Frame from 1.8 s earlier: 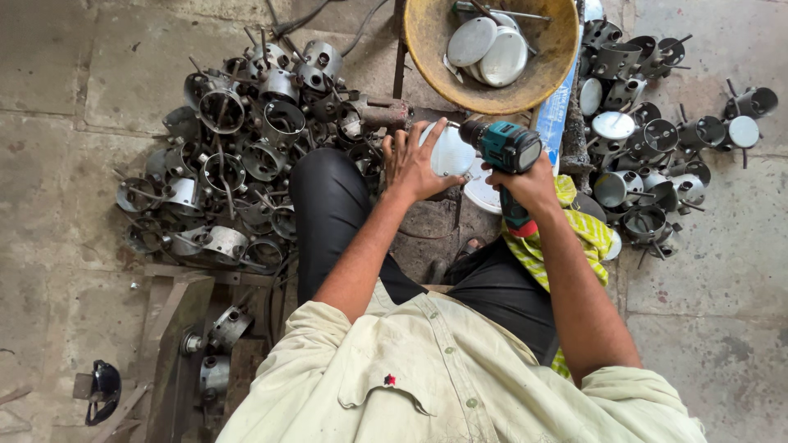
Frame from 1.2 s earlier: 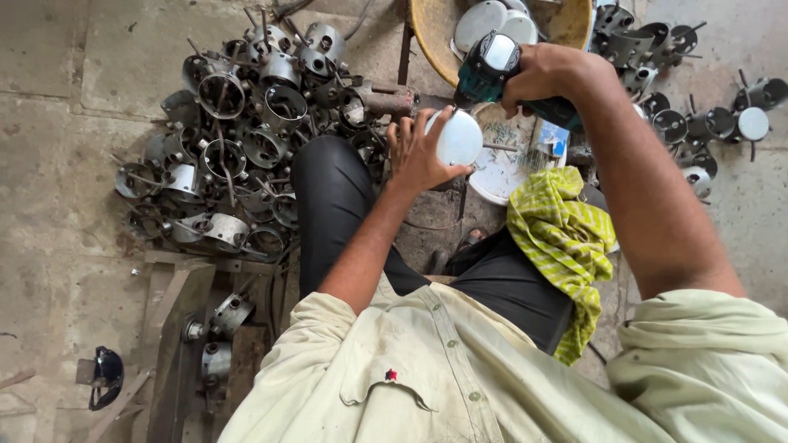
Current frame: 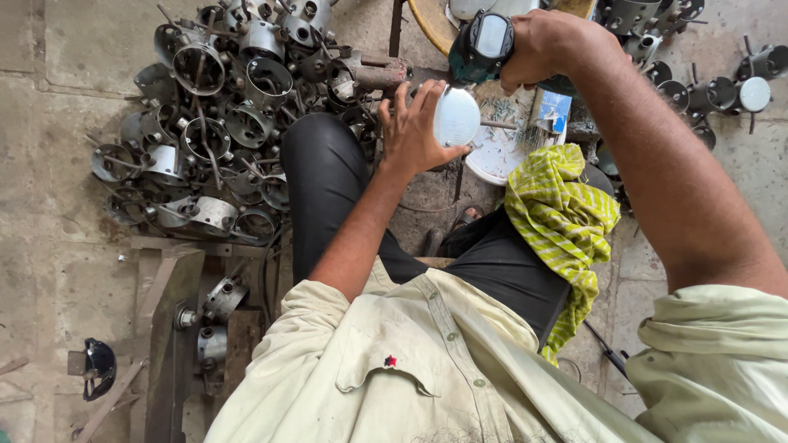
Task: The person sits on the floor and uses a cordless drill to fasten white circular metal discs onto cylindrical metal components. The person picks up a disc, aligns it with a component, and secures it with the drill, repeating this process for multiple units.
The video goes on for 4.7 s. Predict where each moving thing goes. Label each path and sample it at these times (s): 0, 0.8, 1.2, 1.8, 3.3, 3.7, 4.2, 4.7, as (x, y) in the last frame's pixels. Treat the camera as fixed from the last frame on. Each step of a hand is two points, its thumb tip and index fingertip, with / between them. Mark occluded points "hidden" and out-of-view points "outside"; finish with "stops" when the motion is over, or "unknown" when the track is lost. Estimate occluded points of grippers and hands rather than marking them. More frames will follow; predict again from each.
teal cordless drill: (484, 49) (513, 35) (515, 126) (522, 120) (605, 260) (570, 263) (587, 260) (592, 266)
metal cylinder with white cap: (453, 119) (454, 116) (448, 107) (449, 106) (471, 123) (569, 89) hidden hidden
left hand: (461, 151)/(441, 82) (461, 152)/(440, 82) (454, 147)/(459, 128) (454, 146)/(457, 131) (463, 156)/(447, 94) (562, 108)/(530, 45) (556, 122)/(551, 81) (245, 190)/(211, 181)
right hand: (515, 93)/(502, 61) (527, 89)/(532, 47) (529, 164)/(522, 128) (530, 160)/(526, 130) (584, 281)/(603, 241) (565, 282)/(582, 240) (568, 277)/(584, 240) (567, 283)/(569, 265)

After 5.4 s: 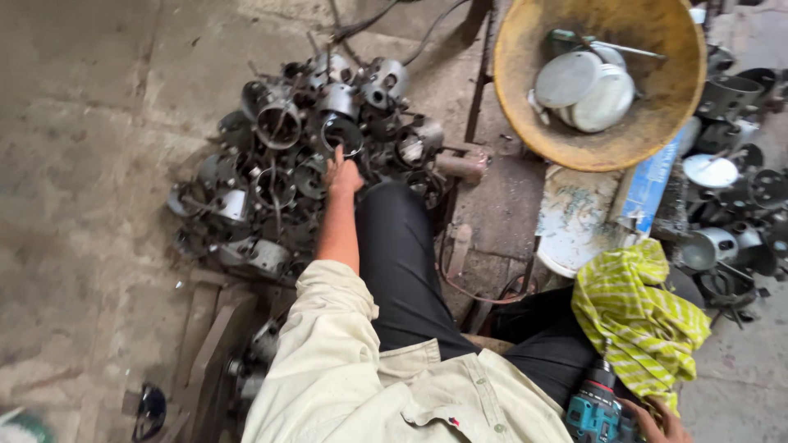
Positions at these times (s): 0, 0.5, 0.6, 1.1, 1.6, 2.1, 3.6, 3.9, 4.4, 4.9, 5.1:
perforated metal cylinder with rods: (341, 135) (345, 118) (352, 117) (517, 222) (547, 221) (538, 218) stops
white metal disc: (568, 79) (568, 79) (568, 79) (568, 79) (568, 79) (550, 77) (593, 243) (600, 244) (601, 253) (617, 246) (627, 242)
yellow-green striped cloth: (638, 314) (638, 314) (638, 314) (638, 314) (638, 314) (610, 326) (675, 320) (672, 332) (677, 334) (714, 308) (696, 327)
left hand: (360, 181)/(352, 169) (367, 143)/(330, 117) (379, 142)/(335, 114) (502, 210)/(489, 185) (563, 187)/(549, 155) (548, 121)/(560, 45) (604, 220)/(631, 226) (615, 224)/(646, 238) (626, 239)/(661, 258) (632, 242)/(613, 226) (652, 252)/(651, 248)
right hand: (632, 405)/(612, 382) (642, 417)/(657, 385) (639, 412)/(649, 379) (662, 412)/(685, 379) (720, 368)/(746, 355) (660, 340)/(624, 329) (696, 263)/(694, 258) (619, 286)/(625, 259) (628, 289)/(632, 263) (739, 299)/(739, 281) (682, 291)/(704, 263)

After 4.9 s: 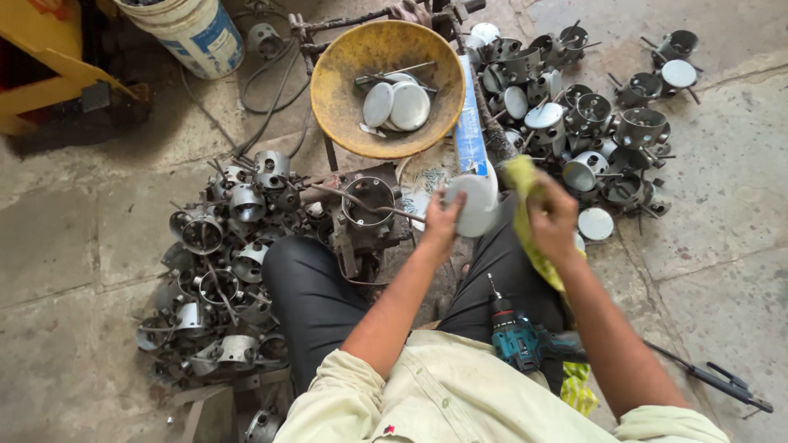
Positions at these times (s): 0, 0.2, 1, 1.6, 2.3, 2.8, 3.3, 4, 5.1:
white metal disc: (470, 206) (469, 199) (362, 197) (360, 189) (378, 146) (378, 171) (389, 186) (370, 185) (364, 202)
yellow-green striped cloth: (529, 209) (523, 229) (570, 264) stops
left hand: (460, 195)/(452, 193) (475, 195)/(475, 192) (343, 196)/(334, 189) (349, 199)/(345, 206) (285, 219)/(297, 219) (288, 217)/(295, 215) (337, 195)/(329, 186) (377, 206)/(351, 171) (368, 222)/(329, 177)
right hand: (529, 192)/(523, 180) (483, 207)/(487, 181) (563, 209)/(565, 176) (361, 222)/(368, 155) (379, 158)/(374, 122) (380, 169)/(380, 164) (392, 164)/(387, 161) (383, 183)/(373, 176) (481, 227)/(477, 222)

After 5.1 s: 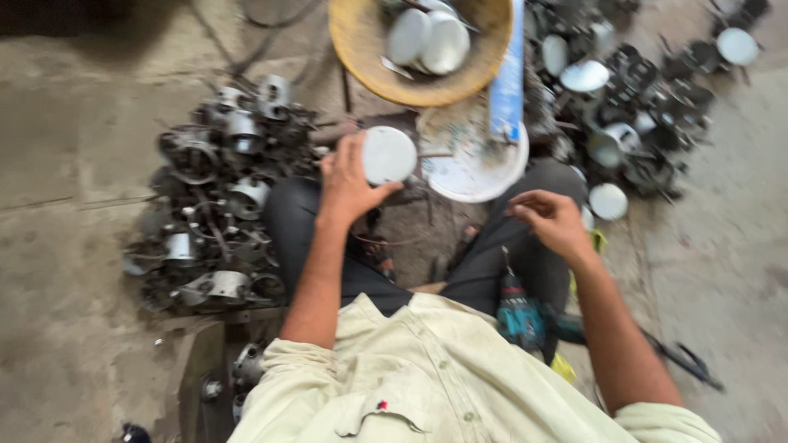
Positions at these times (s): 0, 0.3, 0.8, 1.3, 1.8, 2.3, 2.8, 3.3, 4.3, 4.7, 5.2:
teal cordless drill: (523, 322) (523, 322) (523, 322) (523, 322) (514, 325) (609, 310) (558, 275) (529, 266) (510, 261) (490, 241) (466, 200)
perforated metal cylinder with rods: (389, 175) (384, 175) (384, 175) (384, 175) (384, 175) (384, 175) (402, 181) (401, 183) (407, 191) (409, 196) (412, 195)
white metal disc: (387, 156) (383, 154) (383, 154) (383, 154) (383, 154) (383, 154) (401, 171) (400, 171) (406, 180) (410, 187) (413, 186)
left hand: (400, 188)/(362, 131) (444, 208)/(431, 183) (491, 250)/(488, 237) (508, 246)/(508, 240) (503, 252)/(507, 255) (544, 229)/(560, 220) (409, 209)/(379, 131) (407, 202)/(372, 126) (400, 217)/(380, 146) (405, 220)/(383, 153) (407, 220)/(385, 153)
right hand: (520, 209)/(515, 204) (514, 237)/(510, 235) (517, 240)/(509, 237) (521, 246)/(511, 237) (533, 367)/(518, 291) (546, 310)/(557, 275) (521, 288)/(515, 254) (489, 282)/(490, 251) (476, 273)/(494, 244) (465, 259)/(477, 217) (454, 230)/(453, 178)

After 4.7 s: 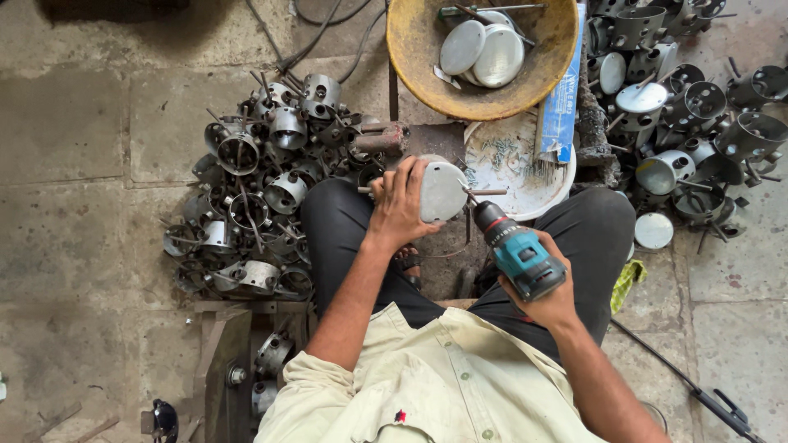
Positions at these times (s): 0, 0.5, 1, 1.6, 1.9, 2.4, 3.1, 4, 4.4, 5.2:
teal cordless drill: (523, 258) (501, 215) (493, 190) (477, 164) (460, 129) (464, 120) (470, 120) (465, 119) (461, 116) (467, 111)
perforated metal cylinder with rods: (441, 202) (443, 201) (446, 200) (448, 193) (447, 188) stops
white metal disc: (441, 191) (444, 190) (447, 189) (449, 181) (447, 175) stops
left hand: (437, 228)/(423, 160) (439, 228)/(425, 159) (438, 226)/(425, 157) (438, 220)/(421, 149) (439, 213)/(416, 144) stops
right hand: (500, 278)/(517, 237) (493, 249)/(498, 195) (510, 219)/(491, 169) (501, 188)/(479, 136) (476, 159)/(472, 124) (483, 156)/(486, 116) (491, 157)/(486, 123) (487, 157)/(487, 126) (485, 155)/(486, 132) (491, 149)/(486, 124)

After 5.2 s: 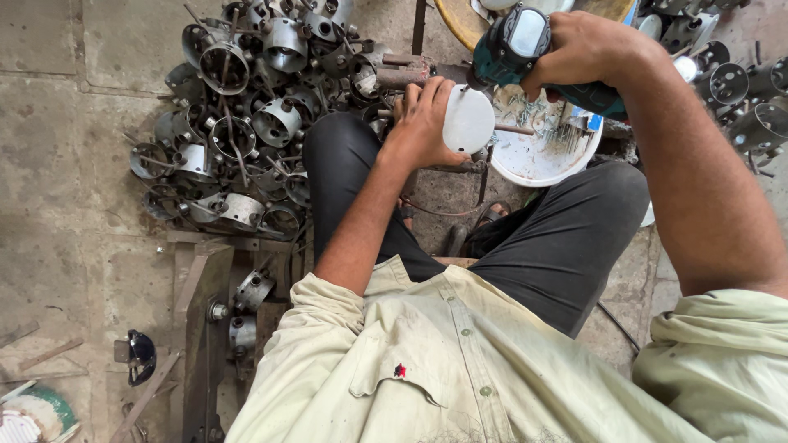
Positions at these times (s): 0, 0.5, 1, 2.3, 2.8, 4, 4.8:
teal cordless drill: (515, 47) (499, 53) (502, 58) (506, 71) (515, 30) (632, 249) (539, 253)
perforated metal cylinder with rods: (467, 134) (470, 136) (468, 138) (473, 131) (465, 129) (496, 157) (496, 157)
white metal disc: (468, 119) (469, 121) (468, 124) (469, 123) (462, 115) (489, 129) (489, 129)
left hand: (458, 163)/(449, 82) (459, 164)/(452, 85) (457, 166)/(454, 86) (443, 173)/(459, 82) (441, 157)/(454, 74) (514, 152)/(513, 153) (477, 149)/(483, 144)
right hand: (536, 94)/(533, 66) (525, 94)/(536, 58) (531, 92)/(538, 61) (531, 99)/(516, 43) (557, 68)/(566, 37) (610, 270)/(617, 247) (500, 262)/(518, 232)

